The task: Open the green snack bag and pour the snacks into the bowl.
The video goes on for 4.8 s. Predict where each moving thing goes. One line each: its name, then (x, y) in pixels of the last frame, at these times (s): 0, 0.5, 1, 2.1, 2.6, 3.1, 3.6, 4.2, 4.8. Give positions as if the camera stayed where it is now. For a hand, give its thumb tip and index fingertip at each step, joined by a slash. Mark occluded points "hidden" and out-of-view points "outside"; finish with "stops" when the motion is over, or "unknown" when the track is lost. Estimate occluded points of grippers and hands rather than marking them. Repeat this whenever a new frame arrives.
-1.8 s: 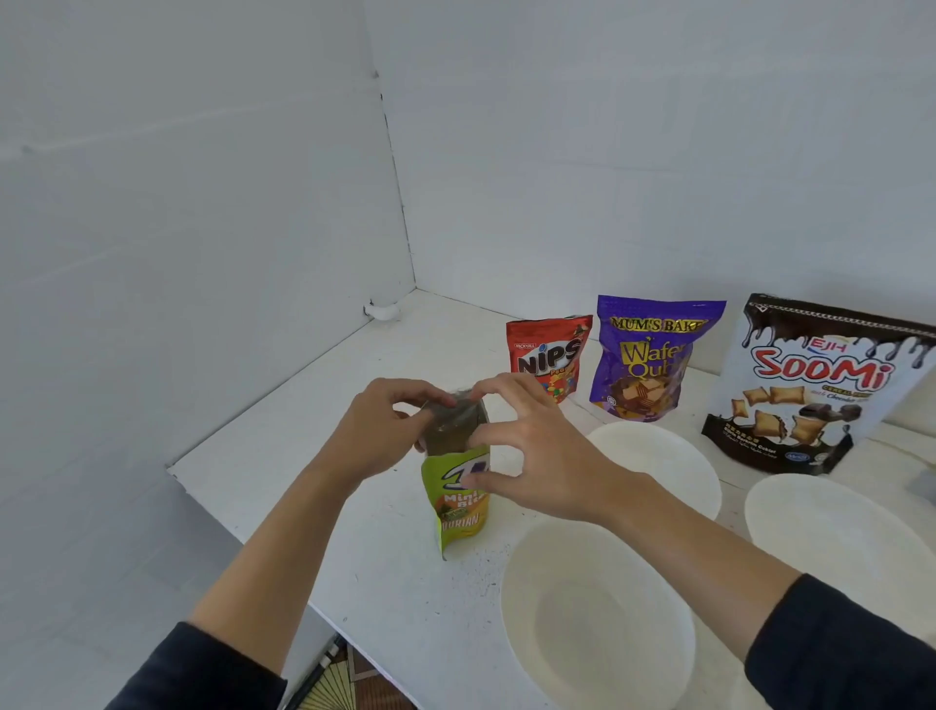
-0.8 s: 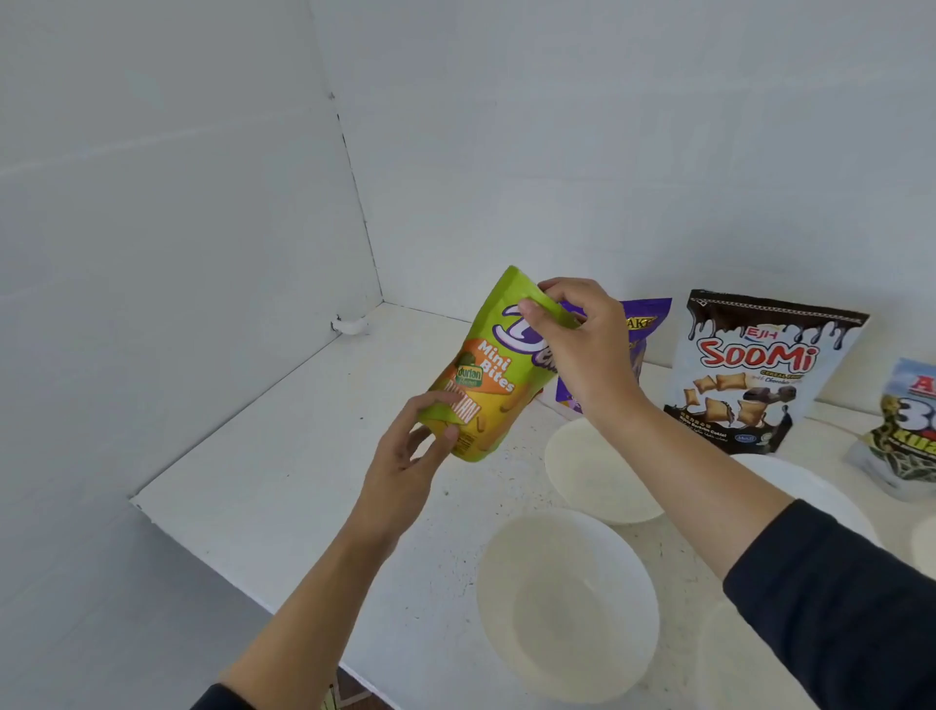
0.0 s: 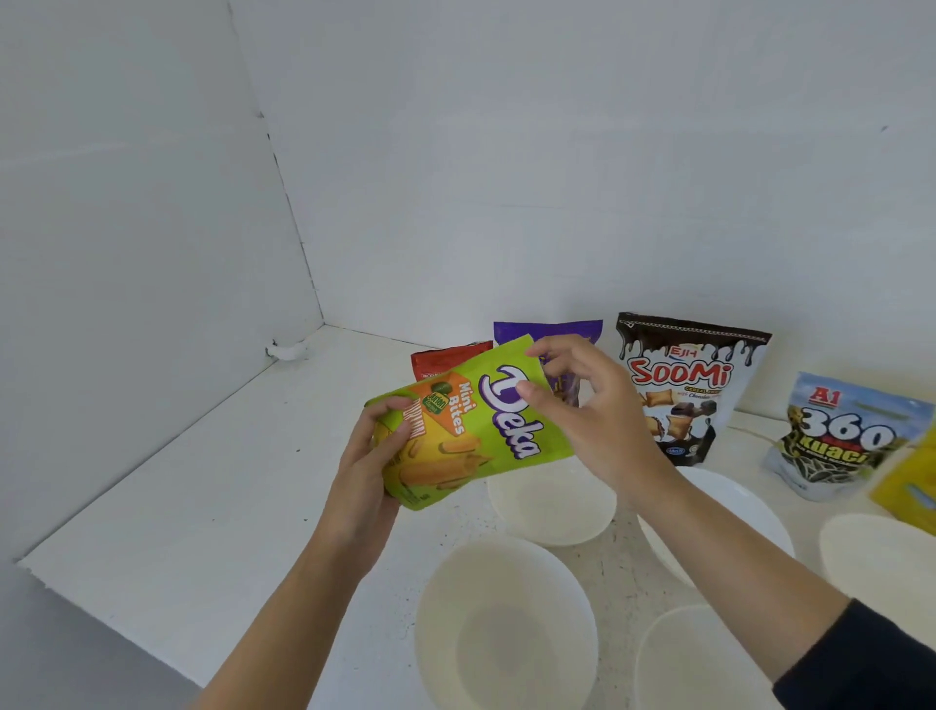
green Deka snack bag: (468, 423) (470, 399) (490, 413) (494, 390) (494, 404) (500, 323) (519, 386) (518, 386) (515, 402)
left hand: (412, 423)/(413, 404) (421, 375)/(428, 361) (440, 382)/(451, 365) (459, 356)/(456, 341) (467, 371)/(462, 352) (484, 296)/(473, 245) (497, 361)/(509, 343) (492, 389)/(506, 345) (461, 396)/(490, 398)
right hand: (520, 381)/(528, 354) (538, 396)/(538, 378) (543, 422)/(548, 403) (546, 412)/(550, 390) (542, 430)/(548, 408) (560, 370)/(567, 349) (557, 408)/(568, 402) (539, 405)/(555, 382) (512, 407)/(562, 381)

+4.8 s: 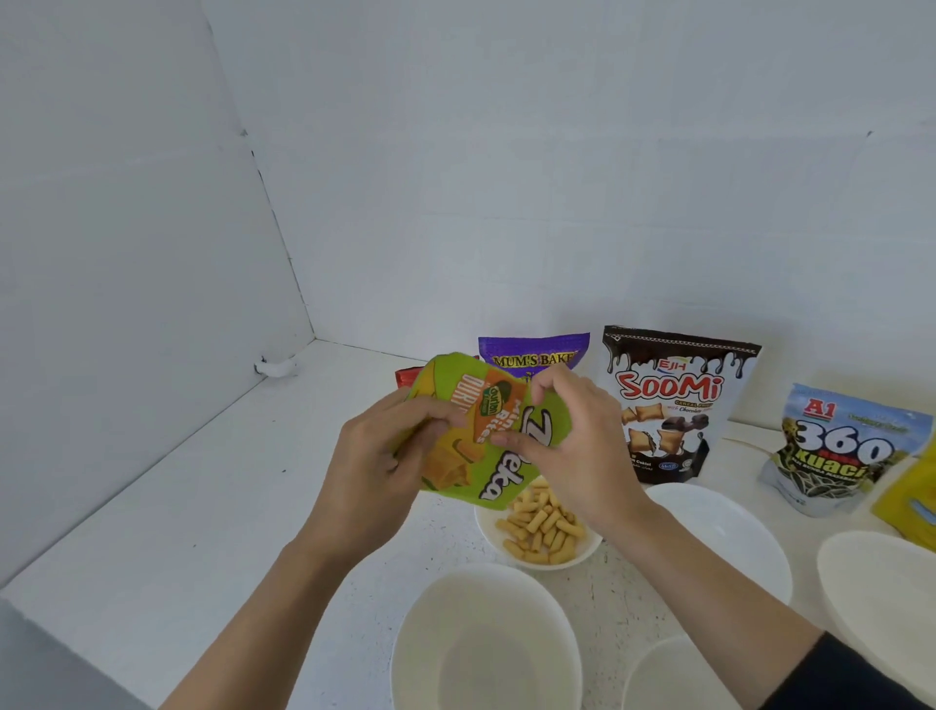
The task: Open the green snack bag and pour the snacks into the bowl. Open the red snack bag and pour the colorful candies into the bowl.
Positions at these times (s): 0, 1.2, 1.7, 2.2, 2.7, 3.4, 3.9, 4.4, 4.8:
green Deka snack bag: (484, 429) (355, 510) outside hidden outside outside outside outside hidden
left hand: (433, 420)/(462, 423) (337, 573)/(278, 519) outside outside outside outside outside outside (152, 691)/(169, 678)
right hand: (486, 432)/(537, 404) (446, 483)/(492, 454) (154, 642)/(196, 594) outside outside outside outside outside (349, 647)/(363, 606)

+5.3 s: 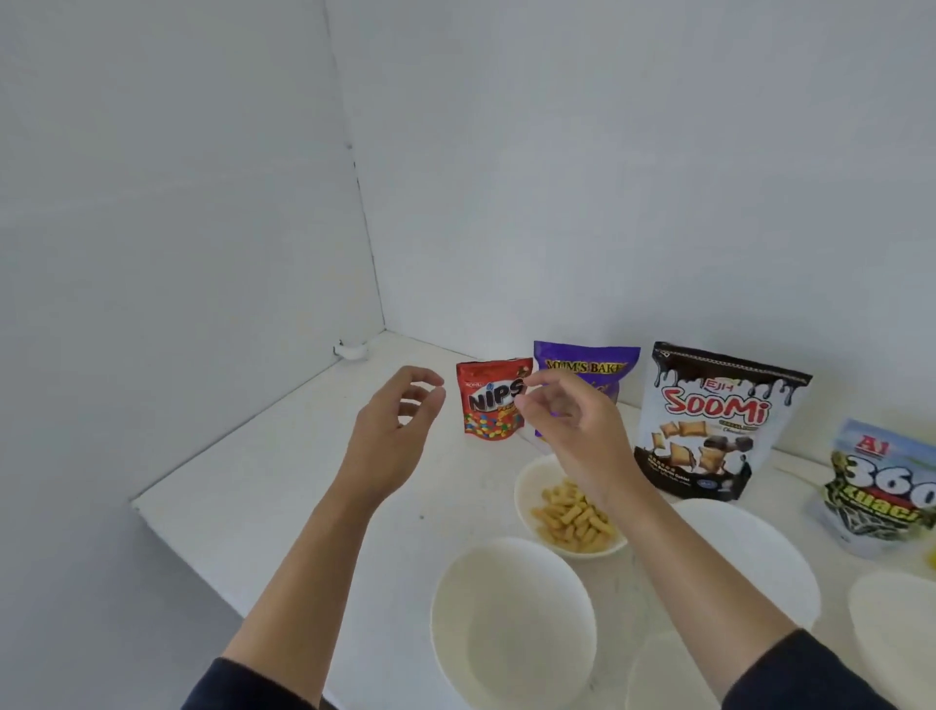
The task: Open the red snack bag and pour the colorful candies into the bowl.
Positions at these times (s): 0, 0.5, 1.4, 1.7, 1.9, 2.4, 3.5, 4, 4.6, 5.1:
red Nips candy bag: (493, 398) (493, 398) (467, 456) (444, 482) (439, 483) (434, 489) (425, 493) (428, 500) (425, 500) (424, 490)
left hand: (437, 385)/(442, 385) (454, 350)/(455, 342) (434, 405)/(450, 406) (405, 436)/(423, 436) (407, 455)/(417, 443) (405, 455)/(412, 450) (403, 447)/(411, 450) (402, 461)/(418, 464) (410, 468)/(430, 460) (396, 438)/(414, 442)
right hand: (519, 397)/(523, 386) (510, 356)/(514, 353) (497, 412)/(493, 393) (476, 439)/(458, 426) (472, 444)/(452, 429) (457, 454)/(439, 441) (414, 451)/(415, 450) (417, 458)/(416, 456) (425, 465)/(431, 461) (443, 464)/(449, 464)

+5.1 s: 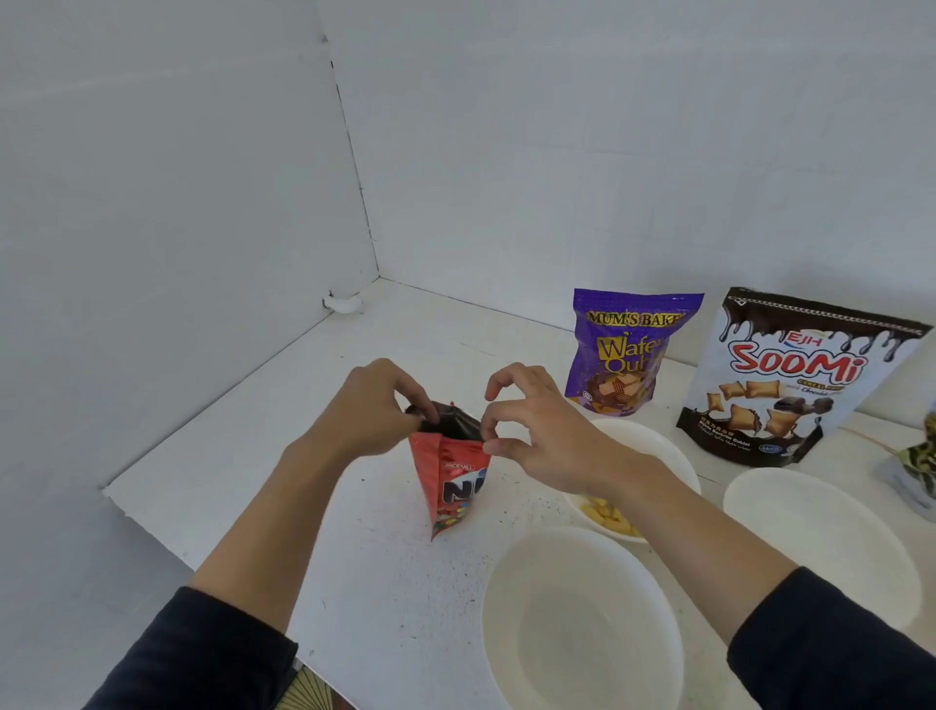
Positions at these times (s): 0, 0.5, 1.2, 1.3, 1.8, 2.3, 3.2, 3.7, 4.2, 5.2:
red Nips candy bag: (450, 471) (457, 472) (466, 468) (468, 468) (489, 448) (519, 395) (565, 380) (624, 396) (708, 424) (769, 476)
left hand: (417, 415)/(441, 421) (421, 416)/(454, 413) (427, 429)/(456, 422) (424, 427)/(453, 424) (455, 372)/(469, 367) (490, 409)/(479, 360) (529, 405)/(533, 360) (573, 400)/(576, 364) (636, 409)/(639, 384) (710, 429)/(722, 415)
right hand: (479, 447)/(487, 447) (465, 467)/(473, 460) (478, 454)/(498, 448) (480, 455)/(502, 447) (480, 406)/(491, 401) (507, 335)/(519, 339) (599, 321)/(610, 325) (677, 361)/(686, 339) (777, 398)/(785, 372) (824, 475)/(845, 449)

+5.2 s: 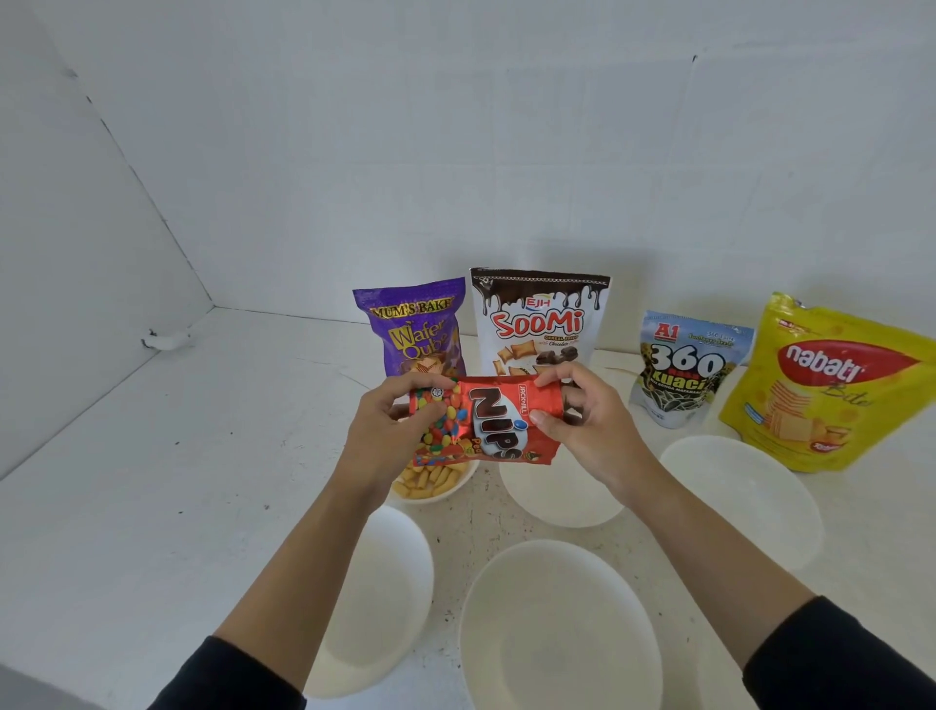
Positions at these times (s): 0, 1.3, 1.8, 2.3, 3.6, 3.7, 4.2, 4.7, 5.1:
red Nips candy bag: (487, 420) (481, 399) (482, 407) (477, 375) (499, 340) (507, 351) (519, 346) (516, 349) (498, 381)
left hand: (440, 391)/(444, 378) (440, 361)/(443, 344) (441, 374)/(442, 355) (437, 334)/(441, 315) (475, 294)/(485, 259) (494, 319)/(504, 275) (500, 315)/(505, 269) (489, 325)/(509, 298) (471, 359)/(462, 323)
right hand: (527, 409)/(538, 385) (525, 397)/(539, 376) (524, 405)/(536, 382) (525, 375)/(538, 352) (552, 358)/(569, 336) (556, 375)/(575, 353) (563, 368)/(584, 351) (565, 367)/(581, 349) (532, 407)/(565, 378)

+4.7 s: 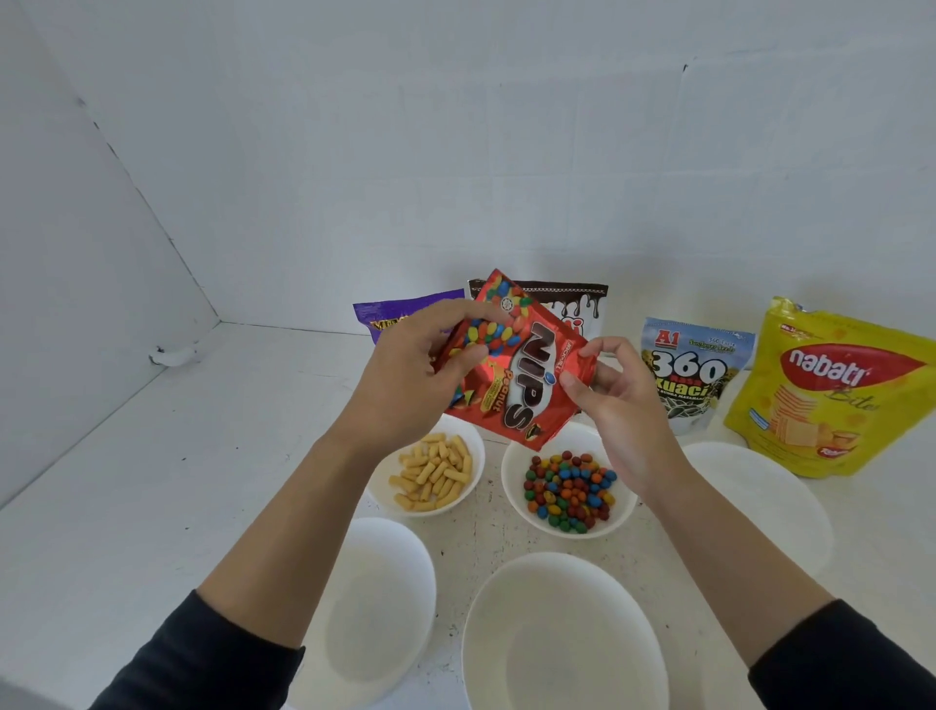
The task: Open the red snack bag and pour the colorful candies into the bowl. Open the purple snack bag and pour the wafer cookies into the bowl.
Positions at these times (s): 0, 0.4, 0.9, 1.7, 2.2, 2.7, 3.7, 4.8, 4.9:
red Nips candy bag: (513, 362) (497, 393) (497, 419) (436, 442) (42, 648) outside outside hidden hidden
left hand: (484, 339)/(504, 312) (469, 372)/(459, 336) (484, 439)/(450, 384) (434, 501)/(382, 414) outside outside outside outside outside
right hand: (563, 377)/(579, 360) (531, 418)/(564, 388) (553, 394)/(576, 374) (460, 374)/(466, 361) (79, 557)/(76, 544) outside outside outside outside

